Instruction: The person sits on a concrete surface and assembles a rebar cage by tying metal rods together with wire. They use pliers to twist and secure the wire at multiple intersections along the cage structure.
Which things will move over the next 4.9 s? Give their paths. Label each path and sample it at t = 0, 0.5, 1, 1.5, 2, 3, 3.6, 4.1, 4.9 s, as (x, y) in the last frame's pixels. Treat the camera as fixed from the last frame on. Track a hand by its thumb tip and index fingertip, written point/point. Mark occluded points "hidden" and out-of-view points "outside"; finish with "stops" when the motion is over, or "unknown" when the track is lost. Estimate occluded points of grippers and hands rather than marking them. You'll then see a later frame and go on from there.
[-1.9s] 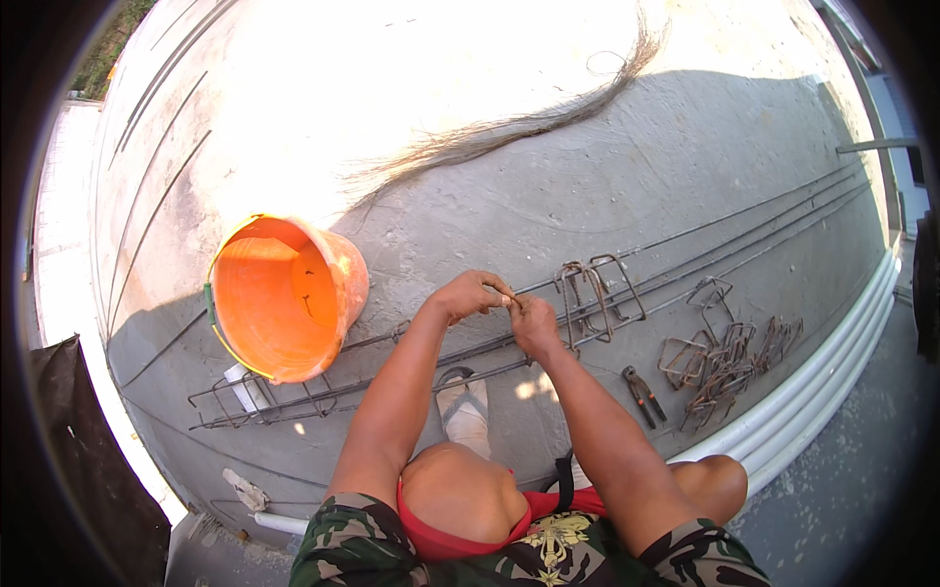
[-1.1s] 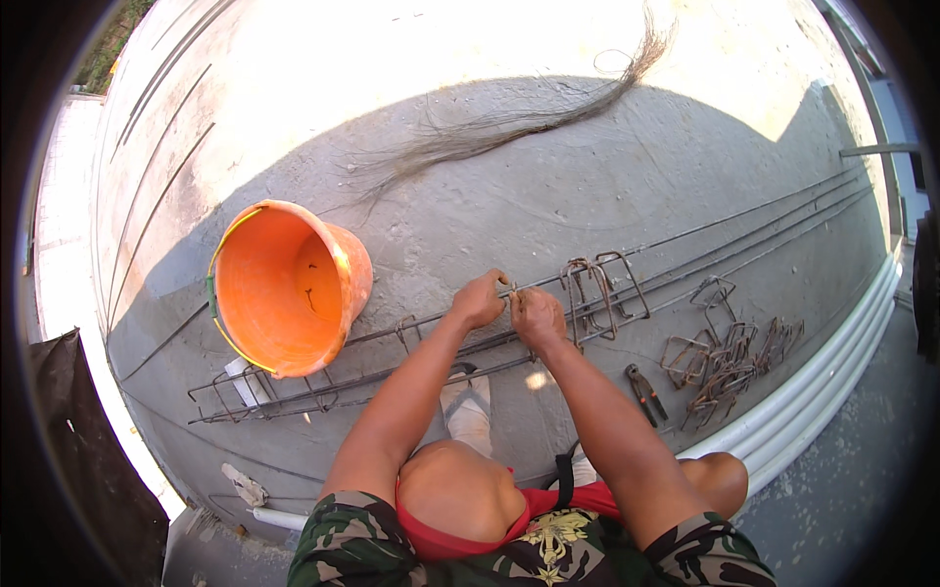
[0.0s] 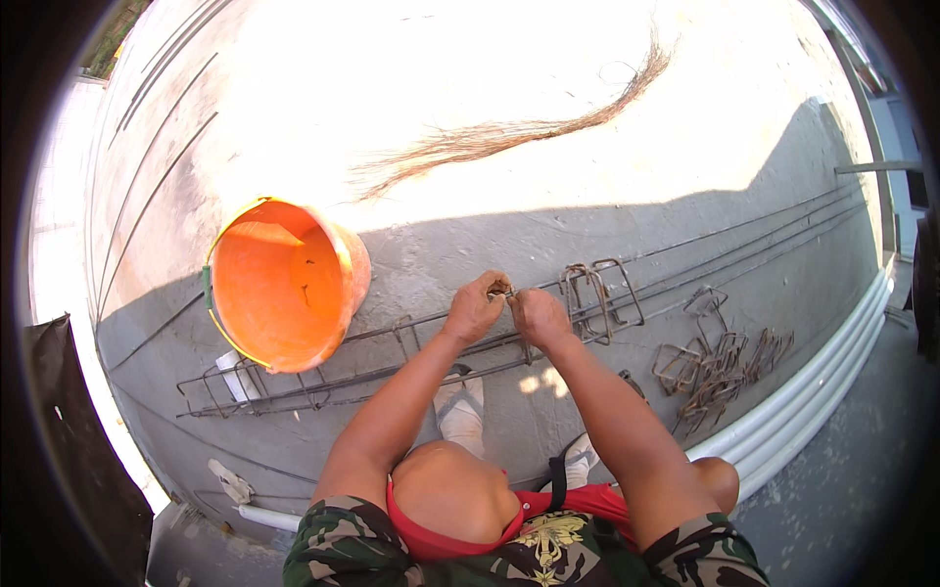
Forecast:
black pliers with orange bands: (632, 384) (633, 390) (634, 393) (634, 395) (632, 386) (524, 275) (465, 259) (542, 248) (544, 269)
single strand of tie wire: (507, 292) (496, 281) (520, 289) (649, 232) (646, 226) (647, 190) (619, 166) (637, 162) (663, 189)
left hand: (501, 297)/(503, 281) (488, 296)/(496, 281) (505, 300)/(519, 286) (501, 297)/(511, 289) (509, 313)/(509, 284) (527, 298)/(520, 288) (533, 301)/(522, 294) stops
right hand: (514, 304)/(522, 310) (508, 277)/(511, 279) (537, 313)/(537, 304) (633, 404)/(653, 385) (635, 404)/(646, 393) (550, 290)/(527, 264) (490, 278)/(468, 237) (567, 250)/(556, 249) (569, 275)/(563, 264)

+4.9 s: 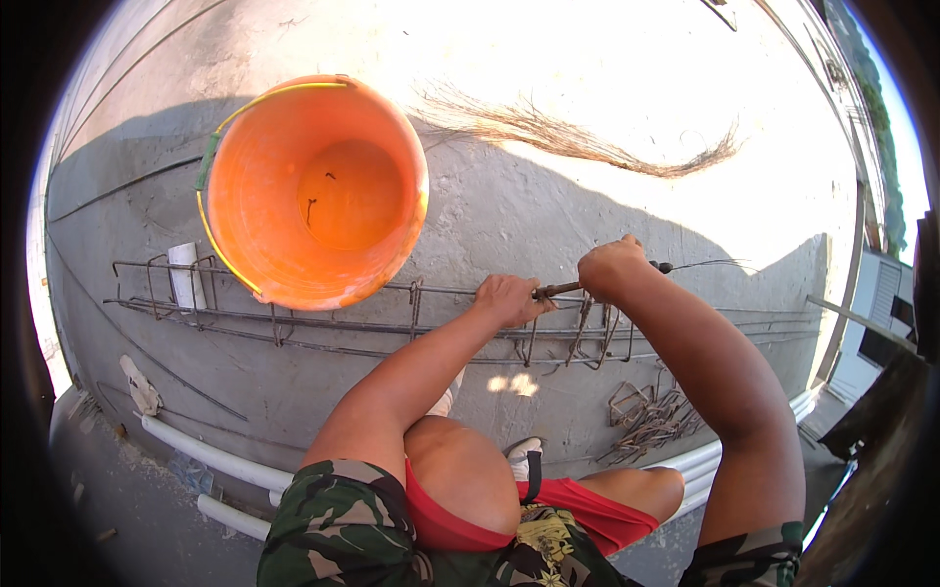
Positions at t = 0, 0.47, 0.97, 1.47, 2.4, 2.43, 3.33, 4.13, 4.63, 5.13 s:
black pliers with orange bands: (579, 285) (592, 280) (606, 265) (596, 254) (597, 268) (598, 268) (612, 277) (628, 316) (571, 216) (523, 505)
single strand of tie wire: (701, 264) (685, 214) (696, 217) (695, 211) (704, 230) (705, 228) (722, 275) (692, 222) (658, 172) (737, 219)
square rebar stirrup: (618, 330) (618, 330) (618, 330) (618, 330) (618, 330) (618, 330) (618, 330) (618, 330) (618, 330) (658, 330)
left hand: (555, 309)/(532, 294) (596, 294)/(588, 264) (593, 292)/(589, 274) (614, 279)/(600, 280) (609, 289)/(607, 284) (609, 288)/(607, 282) (616, 308)/(620, 288) (598, 333)/(618, 300) (591, 241)/(589, 207) (553, 497)/(553, 442)
right hand: (601, 301)/(595, 287) (603, 293)/(597, 277) (626, 248)/(628, 247) (616, 253)/(620, 242) (620, 254)/(624, 248) (622, 254)/(626, 251) (625, 313)/(637, 291) (623, 327)/(642, 328) (706, 312)/(707, 306) (637, 331)/(634, 332)

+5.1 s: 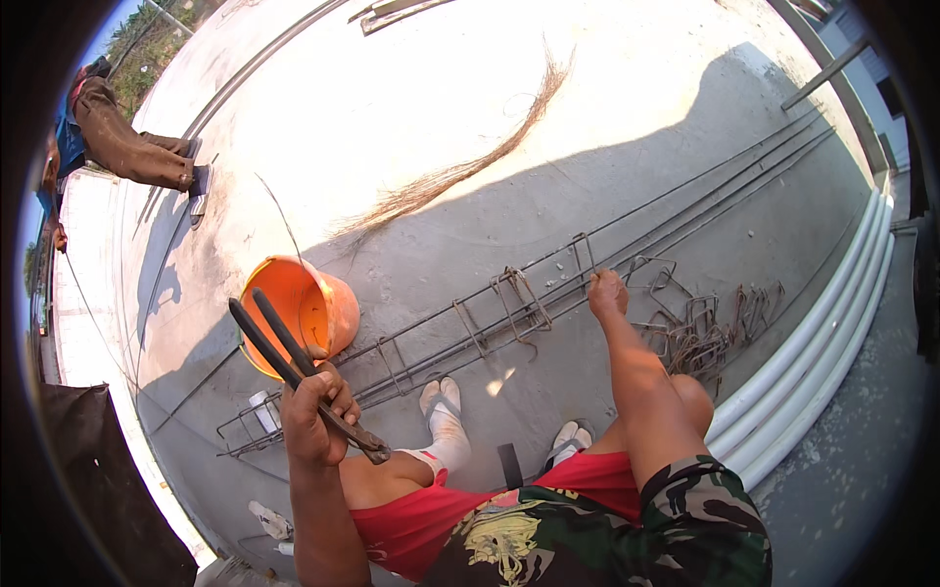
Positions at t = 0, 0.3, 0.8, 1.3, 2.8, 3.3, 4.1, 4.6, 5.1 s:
black pliers with orange bands: (301, 379) (320, 375) (351, 361) (358, 352) (321, 342) (393, 339) stops
single strand of tie wire: (284, 220) (298, 215) (345, 198) (360, 198) (314, 245) (377, 287) (389, 279) stops
square rebar stirrup: (585, 261) (624, 239) stops
left hand: (321, 377)/(318, 349) (327, 379)/(323, 349) (350, 372)/(342, 340) (364, 356)/(357, 326) (349, 336)/(334, 332) (435, 335)/(412, 326) (496, 309)/(491, 309) (515, 302)/(497, 310) (499, 306)/(498, 300)
right hand: (593, 276)/(598, 278) (629, 253)/(635, 257) (661, 268)/(662, 257) (699, 266)/(703, 263) (561, 318)/(559, 303) (550, 287)/(552, 286) (539, 301)/(535, 311) (537, 292)/(537, 307) (546, 289)/(550, 305)

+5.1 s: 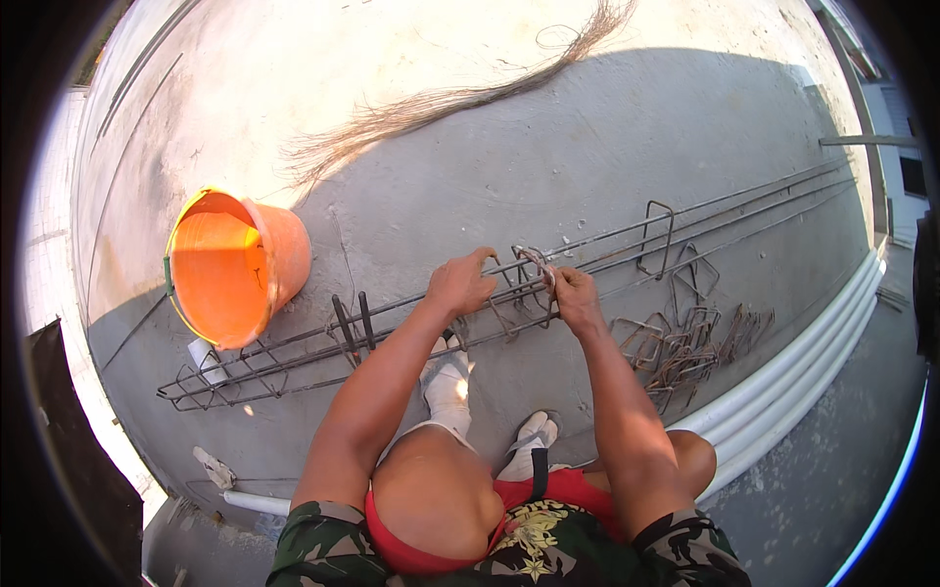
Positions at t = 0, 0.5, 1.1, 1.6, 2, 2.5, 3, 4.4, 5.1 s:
square rebar stirrup: (540, 282) (544, 274) (538, 264) (544, 257) (549, 259) (621, 238) stops
square rebar stirrup: (502, 310) (502, 310) (502, 310) (502, 310) (502, 310) (502, 310) (511, 279) (499, 281) (505, 276)
left hand: (487, 280)/(485, 269) (483, 278)/(481, 264) (482, 267)/(477, 247) (543, 271)/(519, 230) (543, 271)/(523, 232) (511, 244)/(491, 218) (510, 277)/(506, 290) (507, 290)/(511, 298) (507, 281)/(508, 290)
right hand: (546, 266)/(546, 285) (553, 267)/(552, 285) (542, 253)/(538, 262) (549, 255)/(542, 261) (555, 257)/(551, 262) (637, 230)/(641, 231) (540, 314)/(547, 320) (535, 320)/(543, 322) (530, 324)/(536, 326)

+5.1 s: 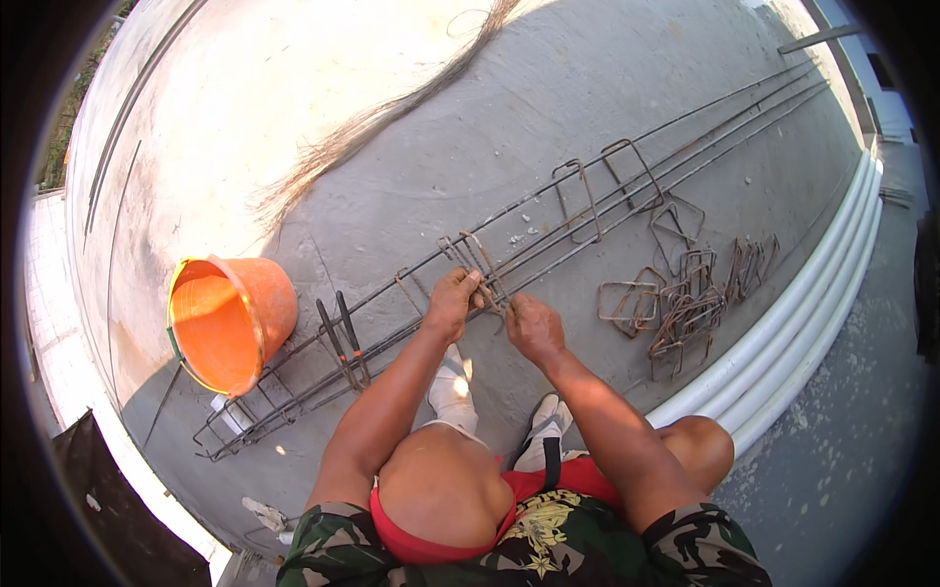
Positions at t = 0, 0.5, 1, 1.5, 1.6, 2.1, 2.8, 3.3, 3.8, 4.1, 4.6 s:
square rebar stirrup: (576, 201) (576, 201) (576, 201) (576, 201) (576, 201) (627, 183) (660, 158) stops
square rebar stirrup: (482, 267) (501, 256) (492, 248) (528, 225) (531, 226) (545, 235) (532, 230) (650, 161) (640, 172) stops
square rebar stirrup: (464, 269) (461, 278) (460, 277) (459, 275) (461, 276) (474, 285) (464, 280) (473, 278) (472, 264) (522, 234) (522, 234)
left hand: (476, 273)/(480, 281) (474, 278)/(479, 288) (476, 280)/(470, 293) (438, 255)/(424, 240) (448, 260)/(432, 241) (462, 268)/(453, 254) (447, 260)/(442, 247) (449, 260)/(449, 242) (440, 249)/(441, 252) (447, 254)/(451, 250) (374, 270)/(374, 258)
right hand: (511, 310)/(517, 310) (533, 287)/(543, 289) (504, 263)/(519, 260) (546, 227)/(553, 232) (553, 224)/(561, 228) (642, 194)/(648, 197) (554, 243)/(564, 239) (649, 176)/(653, 176) (499, 295)/(507, 298) (539, 270)/(546, 272) (547, 261)/(559, 251)

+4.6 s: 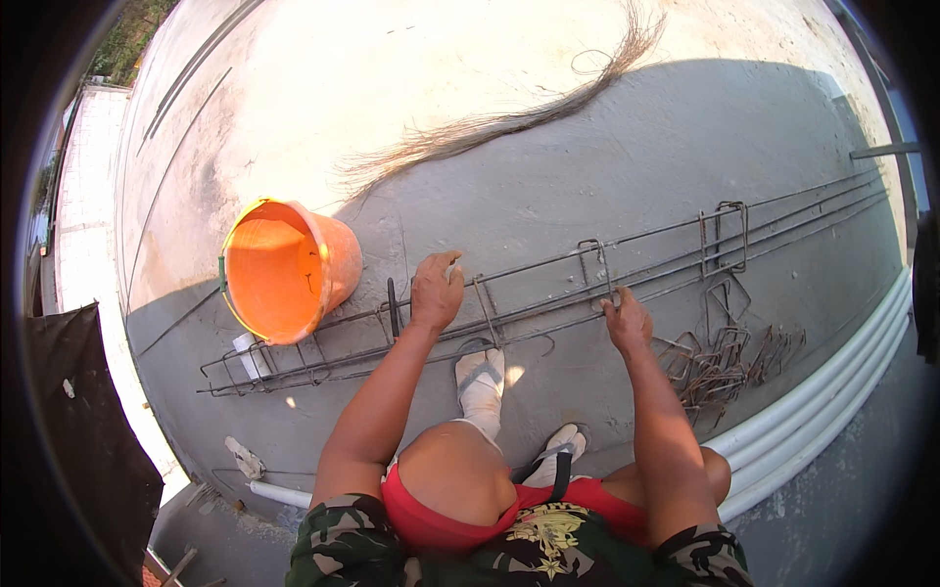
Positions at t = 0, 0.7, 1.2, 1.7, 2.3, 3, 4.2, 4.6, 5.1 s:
black pliers with orange bands: (395, 313) (406, 328) (386, 332) (443, 382) (472, 337) (503, 324) stops
single strand of tie wire: (402, 244) (402, 244) (435, 243) (357, 137) (480, 91) (579, 273) hidden hidden hidden
left hand: (454, 266)/(455, 255) (400, 342)/(394, 337) (362, 343)/(362, 337) (355, 311)/(378, 317) (419, 215)/(431, 220) (517, 301)/(529, 308) (626, 256)/(620, 253) (544, 224)/(533, 224) (492, 268)/(482, 262)
right hand: (607, 303)/(619, 297) (579, 376)/(584, 355) (567, 348)/(573, 312) (541, 368)/(518, 345) (502, 355)/(518, 332) (609, 375)/(614, 356) (777, 434)/(778, 419) (668, 360)/(668, 360) (635, 352)/(629, 358)

